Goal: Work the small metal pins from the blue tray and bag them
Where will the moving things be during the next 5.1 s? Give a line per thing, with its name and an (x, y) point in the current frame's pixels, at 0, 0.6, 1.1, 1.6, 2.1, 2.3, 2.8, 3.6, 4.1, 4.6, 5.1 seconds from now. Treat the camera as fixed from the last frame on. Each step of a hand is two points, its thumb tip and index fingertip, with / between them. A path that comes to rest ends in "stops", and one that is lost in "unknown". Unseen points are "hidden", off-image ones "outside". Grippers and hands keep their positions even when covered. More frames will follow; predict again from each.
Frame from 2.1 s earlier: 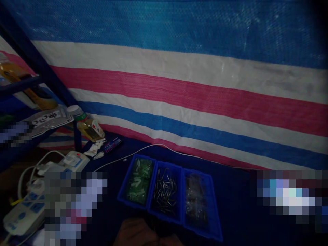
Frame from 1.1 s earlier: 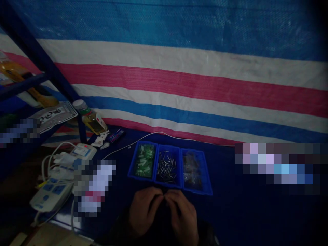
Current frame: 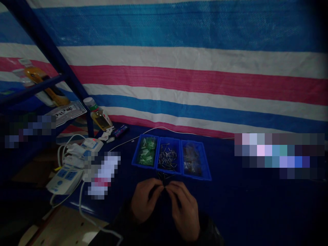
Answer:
small metal pin: (165, 187) (165, 189) (166, 189) (176, 170) hidden hidden hidden hidden hidden hidden hidden
left hand: (163, 189)/(165, 192) (163, 190)/(165, 195) (162, 189)/(164, 193) (157, 180)/(159, 182) (158, 181)/(162, 182) (158, 181)/(162, 183) (162, 183)/(164, 185) (164, 186)/(167, 190) stops
right hand: (172, 193)/(164, 191) (170, 191)/(165, 195) (173, 191)/(168, 192) (180, 176)/(180, 172) (169, 190)/(165, 191) (169, 187)/(166, 186) (169, 188)/(165, 189) (171, 189)/(166, 190) stops

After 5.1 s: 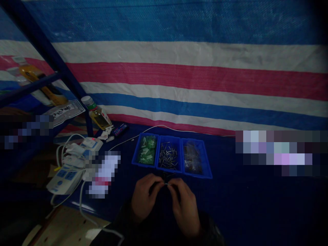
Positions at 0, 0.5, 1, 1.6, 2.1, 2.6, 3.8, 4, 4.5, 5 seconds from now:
small metal pin: (166, 184) (166, 183) (165, 183) (165, 184) (166, 183) (165, 183) (167, 185) (169, 187) (172, 172) hidden
left hand: (163, 183)/(165, 186) (163, 182)/(164, 185) (162, 182)/(164, 185) (161, 183)/(164, 186) (163, 184)/(165, 187) (163, 182)/(165, 186) (165, 185)/(166, 191) (163, 186)/(164, 191) (158, 179)/(161, 175) (159, 179)/(160, 180)
right hand: (171, 187)/(167, 189) (171, 187)/(167, 188) (171, 187)/(167, 191) (170, 187)/(165, 190) (173, 188)/(167, 189) (172, 186)/(166, 188) (172, 187)/(168, 192) (176, 188)/(173, 194) (176, 178)/(174, 172) (170, 189)/(165, 188)

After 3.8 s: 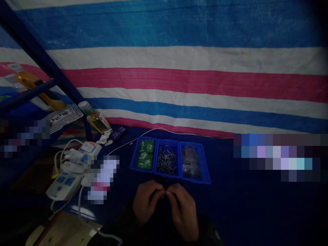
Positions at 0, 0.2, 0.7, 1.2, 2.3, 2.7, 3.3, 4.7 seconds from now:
small metal pin: (165, 191) (167, 194) (170, 179) hidden hidden hidden hidden hidden
left hand: (163, 191)/(165, 198) (161, 193)/(163, 198) (156, 185)/(160, 180) (158, 185)/(159, 185) (162, 195)/(165, 196) (163, 194)/(165, 195) (163, 195)/(165, 197) (152, 182)/(152, 181)
right hand: (170, 193)/(166, 199) (174, 195)/(171, 201) (174, 185)/(172, 179) (169, 196)/(163, 194) (168, 196)/(162, 193) (171, 196)/(165, 195) (171, 196)/(164, 197) (176, 190)/(172, 185)

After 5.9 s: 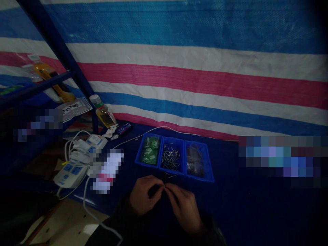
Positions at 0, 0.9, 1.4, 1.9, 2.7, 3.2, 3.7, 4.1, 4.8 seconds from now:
small metal pin: (164, 186) (165, 186) (166, 185) (167, 189) (181, 165) hidden hidden hidden hidden
left hand: (162, 187)/(166, 188) (164, 186)/(165, 188) (161, 184)/(161, 187) (165, 190)/(168, 191) (166, 183)/(163, 178) (163, 180)/(163, 176) (164, 181)/(164, 177) (160, 179)/(160, 178) (162, 181)/(163, 182)
right hand: (169, 191)/(163, 188) (171, 188)/(166, 189) (176, 188)/(171, 187) (174, 190)/(168, 191) (186, 174)/(185, 167) (174, 190)/(169, 186) (175, 188)/(169, 184) (174, 187)/(169, 180) (171, 185)/(166, 182)

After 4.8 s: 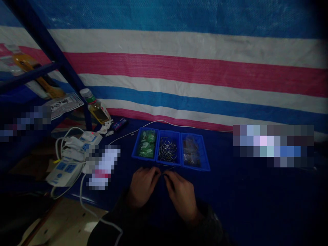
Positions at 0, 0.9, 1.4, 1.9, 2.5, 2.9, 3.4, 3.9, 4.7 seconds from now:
small metal pin: (162, 174) (166, 179) (166, 180) (166, 179) (166, 179) (167, 180) (168, 179) (168, 179) (171, 178)
left hand: (159, 174)/(160, 175) (164, 181)/(167, 183) (165, 182)/(167, 183) (165, 182)/(167, 183) (164, 180)/(166, 182) (164, 181)/(166, 182) (164, 181)/(165, 182) (164, 182)/(165, 183) (164, 179)/(165, 179)
right hand: (168, 177)/(163, 175) (170, 180)/(166, 182) (171, 180)/(165, 182) (172, 182)/(167, 182) (171, 182)/(167, 181) (171, 181)/(169, 188) (175, 180)/(171, 182) (174, 181)/(170, 183) (180, 181)/(175, 180)

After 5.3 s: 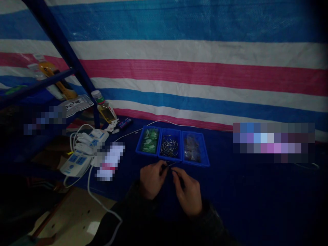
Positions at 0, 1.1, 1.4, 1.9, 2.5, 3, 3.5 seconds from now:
left hand: (167, 168)/(167, 167) (165, 172)/(168, 168) (166, 171)/(169, 170) (166, 170)/(166, 173) (167, 173)/(167, 178) stops
right hand: (176, 175)/(171, 170) (170, 174)/(166, 174) (171, 174)/(166, 173) (171, 175)/(165, 174) (173, 177)/(167, 175) (173, 175)/(167, 177) (177, 174)/(171, 175)

